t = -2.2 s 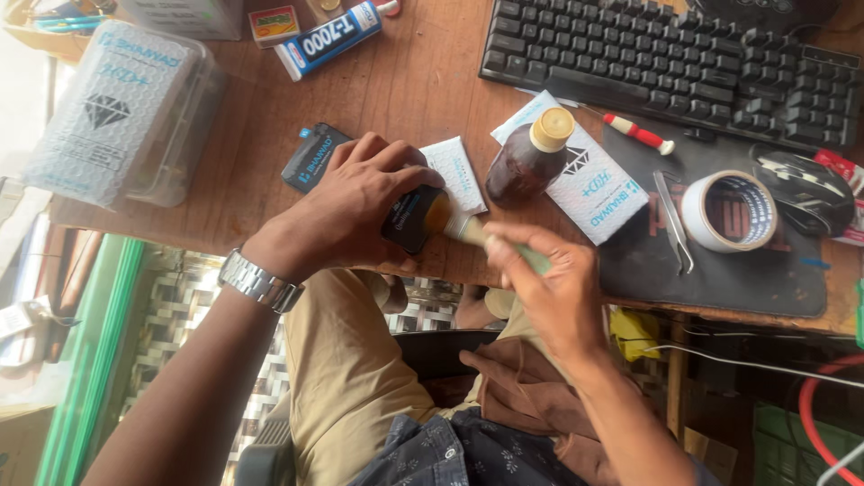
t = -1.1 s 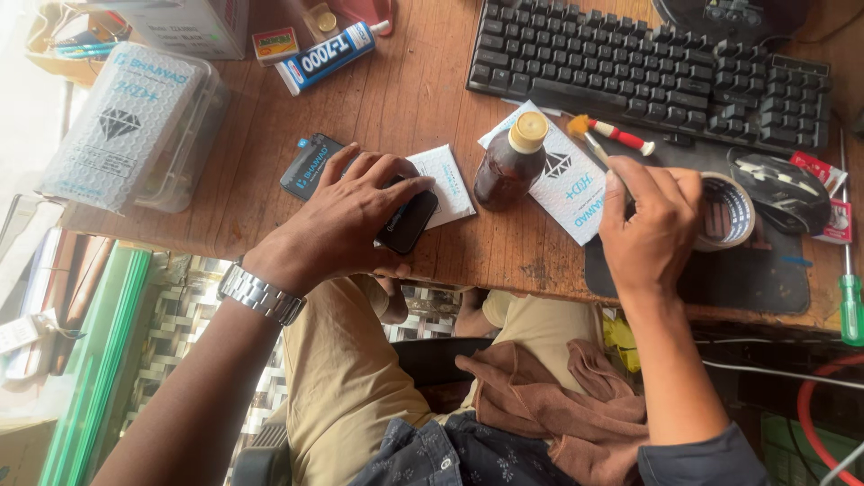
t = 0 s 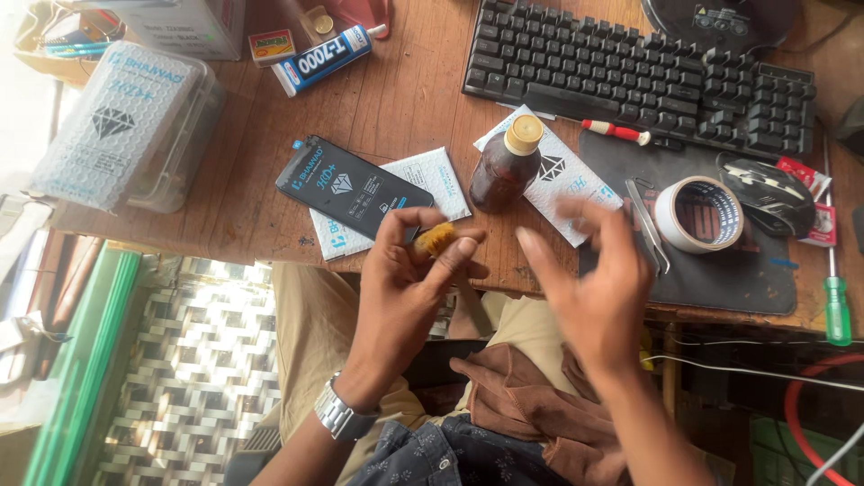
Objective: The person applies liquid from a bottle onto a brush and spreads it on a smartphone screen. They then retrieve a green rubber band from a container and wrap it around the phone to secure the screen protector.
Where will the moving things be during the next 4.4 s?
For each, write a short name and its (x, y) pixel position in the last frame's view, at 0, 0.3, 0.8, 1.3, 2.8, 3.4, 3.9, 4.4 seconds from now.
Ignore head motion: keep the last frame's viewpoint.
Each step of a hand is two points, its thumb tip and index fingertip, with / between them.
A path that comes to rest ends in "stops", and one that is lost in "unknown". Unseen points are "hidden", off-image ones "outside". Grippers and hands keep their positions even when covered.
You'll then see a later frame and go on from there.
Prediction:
small green-handled brush: (456, 277) (451, 288) (476, 278) (429, 291) (440, 242) (466, 219) (485, 266) (501, 267)
brown bottle: (505, 167) (505, 152) (562, 176) (524, 259) (483, 229) (505, 206) (611, 181) (613, 180)
gold bottle cap: (524, 132) (517, 125) (557, 177) (562, 241) (435, 90) stops
left hand: (460, 244)/(445, 227) (458, 255)/(448, 243) (483, 237)/(484, 203) (525, 294)/(506, 226) (513, 271)/(482, 193) (539, 251)/(500, 170) (488, 192)/(509, 198) (472, 176)/(528, 177)
right hand: (522, 238)/(558, 202) (473, 182)/(500, 121) (538, 207)/(556, 147) (542, 262)/(559, 199) (428, 97)/(424, 78) (528, 256)/(497, 166) (575, 221)/(596, 135) (574, 208)/(593, 131)

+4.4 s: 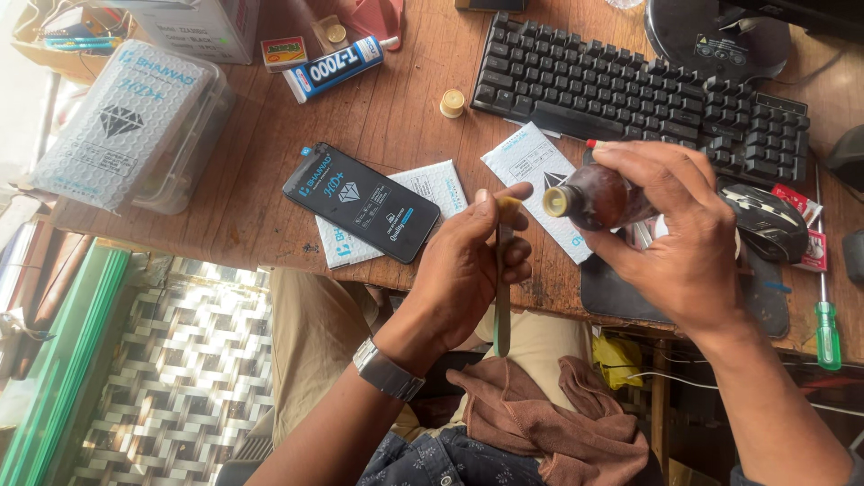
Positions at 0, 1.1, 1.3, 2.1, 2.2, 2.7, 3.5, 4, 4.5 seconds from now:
small green-handled brush: (504, 275) (507, 277) (507, 275) (506, 276) (506, 276) (504, 276) (479, 286) (464, 286) (531, 276)
brown bottle: (614, 197) (595, 177) (593, 176) (592, 173) (592, 173) (600, 176) (475, 113) (466, 100) (466, 100)
left hand: (481, 186)/(532, 189) (484, 194)/(529, 205) (485, 195)/(528, 209) (486, 194)/(528, 213) (487, 195)/(529, 213) (486, 194)/(532, 197) (455, 219)/(491, 204) (433, 222)/(472, 208) (489, 247)/(468, 188)
right hand: (577, 221)/(600, 150) (577, 184)/(569, 157) (579, 184)/(562, 157) (583, 179)/(562, 152) (584, 179)/(564, 157) (592, 185)/(575, 158) (451, 146)/(472, 86) (497, 163)/(518, 121) (528, 285)/(522, 252)

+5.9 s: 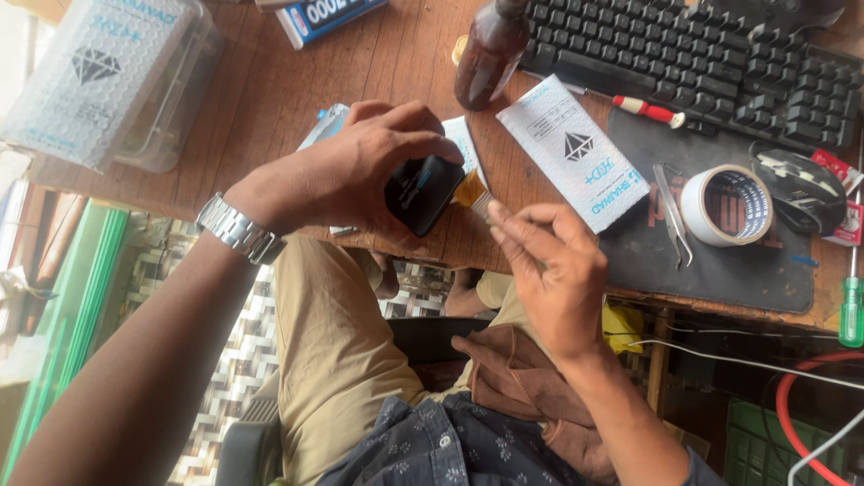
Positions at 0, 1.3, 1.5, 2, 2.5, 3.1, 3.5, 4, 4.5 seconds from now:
black smartphone: (391, 171) (389, 168) (389, 171) (394, 172) (383, 166) (378, 184) stops
small green-handled brush: (502, 227) (493, 229) (492, 232) (483, 245) (628, 180) (624, 158) stops
bubble-wrapped screen package: (93, 70) (93, 70) (93, 70) (93, 70) (93, 70) (93, 70) (82, 91) (178, 110) (243, 148)
printed protective screen film: (391, 171) (389, 168) (389, 171) (394, 172) (383, 166) (375, 182) stops
left hand: (414, 255)/(463, 164) (414, 254)/(460, 163) (412, 252)/(460, 167) (415, 254)/(461, 168) (417, 256)/(458, 169) (175, 134)/(34, 61) (139, 145)/(40, 128) (199, 156)/(93, 110) (277, 183)/(187, 155)
right hand: (494, 233)/(492, 207) (494, 246)/(474, 224) (491, 252)/(474, 224) (482, 249)/(467, 222) (615, 192)/(623, 172) (590, 166)/(599, 143) (543, 184)/(550, 161) (541, 197)/(545, 173) (487, 223)/(487, 199)

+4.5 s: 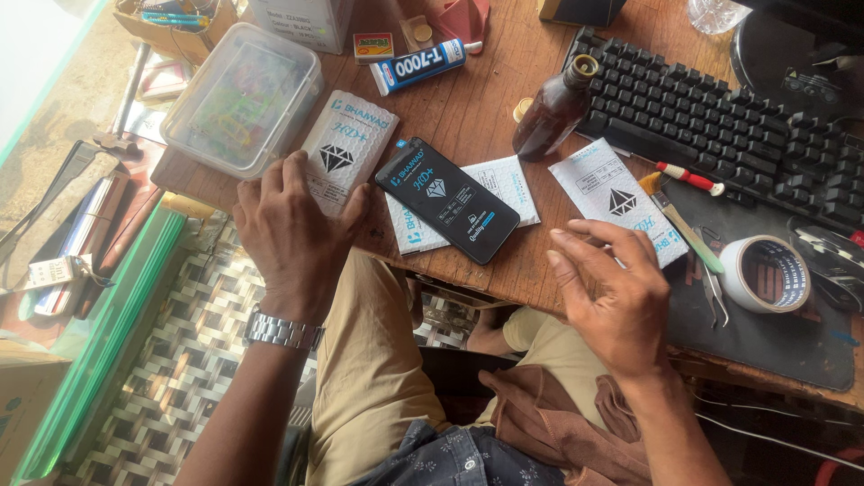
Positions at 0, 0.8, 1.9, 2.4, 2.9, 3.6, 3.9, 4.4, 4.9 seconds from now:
bubble-wrapped screen package: (335, 159) (324, 174) stops
clear plastic container lid: (240, 97) (240, 97) (237, 110) (239, 108) (178, 89) (177, 100) (181, 102) (235, 106) (235, 106)
green rubber band: hidden hidden hidden hidden hidden hidden (236, 96) (472, 150) hidden
left hand: (367, 193)/(301, 158) (281, 170)/(267, 122) (256, 174)/(273, 134) (273, 196)/(178, 94) (133, 105)/(124, 81) (144, 114)/(131, 86) (153, 120)/(135, 89) (248, 174)/(171, 118) (382, 189)/(366, 151)
right hand: (553, 255)/(557, 234) (380, 138)/(370, 118) (299, 91)/(315, 102) (292, 71)/(310, 87) (236, 113)/(224, 101) (247, 128)/(242, 117) (232, 91)/(231, 87) (472, 152)/(479, 132) (455, 275)/(506, 207)

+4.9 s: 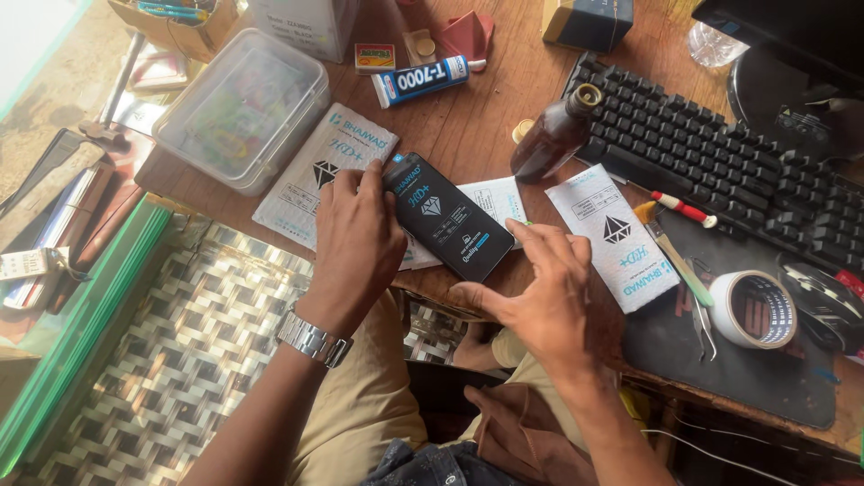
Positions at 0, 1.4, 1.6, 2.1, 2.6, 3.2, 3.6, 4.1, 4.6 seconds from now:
black smartphone: (447, 217) (471, 298) (472, 295) (476, 279) (476, 274) (477, 273) (474, 266) stops
printed protective screen film: (444, 215) (470, 295) (471, 292) (475, 276) (476, 272) (475, 271) (474, 264) stops
left hand: (392, 199)/(378, 160) (493, 297)/(484, 259) (496, 293)/(488, 255) (500, 275)/(490, 236) (489, 262)/(483, 227) (426, 220)/(486, 233) stops
right hand: (460, 289)/(515, 224) (530, 299)/(516, 291) (533, 297)/(520, 291) (535, 277)/(525, 272) (533, 272)/(520, 262) (533, 269)/(519, 263) (530, 263)/(514, 253) stops

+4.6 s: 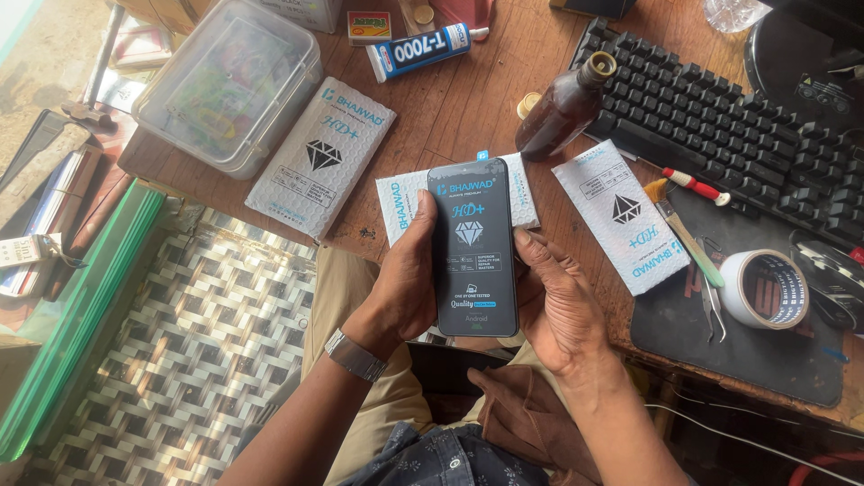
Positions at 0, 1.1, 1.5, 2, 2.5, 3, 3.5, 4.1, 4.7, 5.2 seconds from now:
black smartphone: (473, 248) (452, 268) (453, 255) (444, 237) (441, 199) (444, 192) (432, 188) (422, 192) (431, 186) (431, 191)
green rubber band: hidden hidden hidden (497, 243) (544, 339) (746, 346) (779, 279) (813, 209) (501, 290) (493, 244)
printed protective screen film: (473, 246) (446, 270) (446, 258) (440, 255) (470, 308) (607, 377) (687, 233) (660, 230) stops
left hand: (421, 195)/(482, 210) (399, 206)/(480, 219) (399, 194)/(473, 205) (380, 179)/(460, 167) (372, 145)/(446, 133) (372, 142)/(449, 127) (354, 142)/(433, 124) (350, 138)/(429, 122) (369, 133)/(458, 133) (369, 142)/(448, 136)
right hand: (526, 241)/(507, 236) (482, 189)/(480, 177) (475, 208)/(476, 192) (470, 283)/(465, 269) (525, 379)/(513, 363) (741, 388)/(760, 387) (791, 223)/(799, 223) (778, 205)/(803, 184) (511, 285)/(476, 223) (506, 235)/(460, 123)

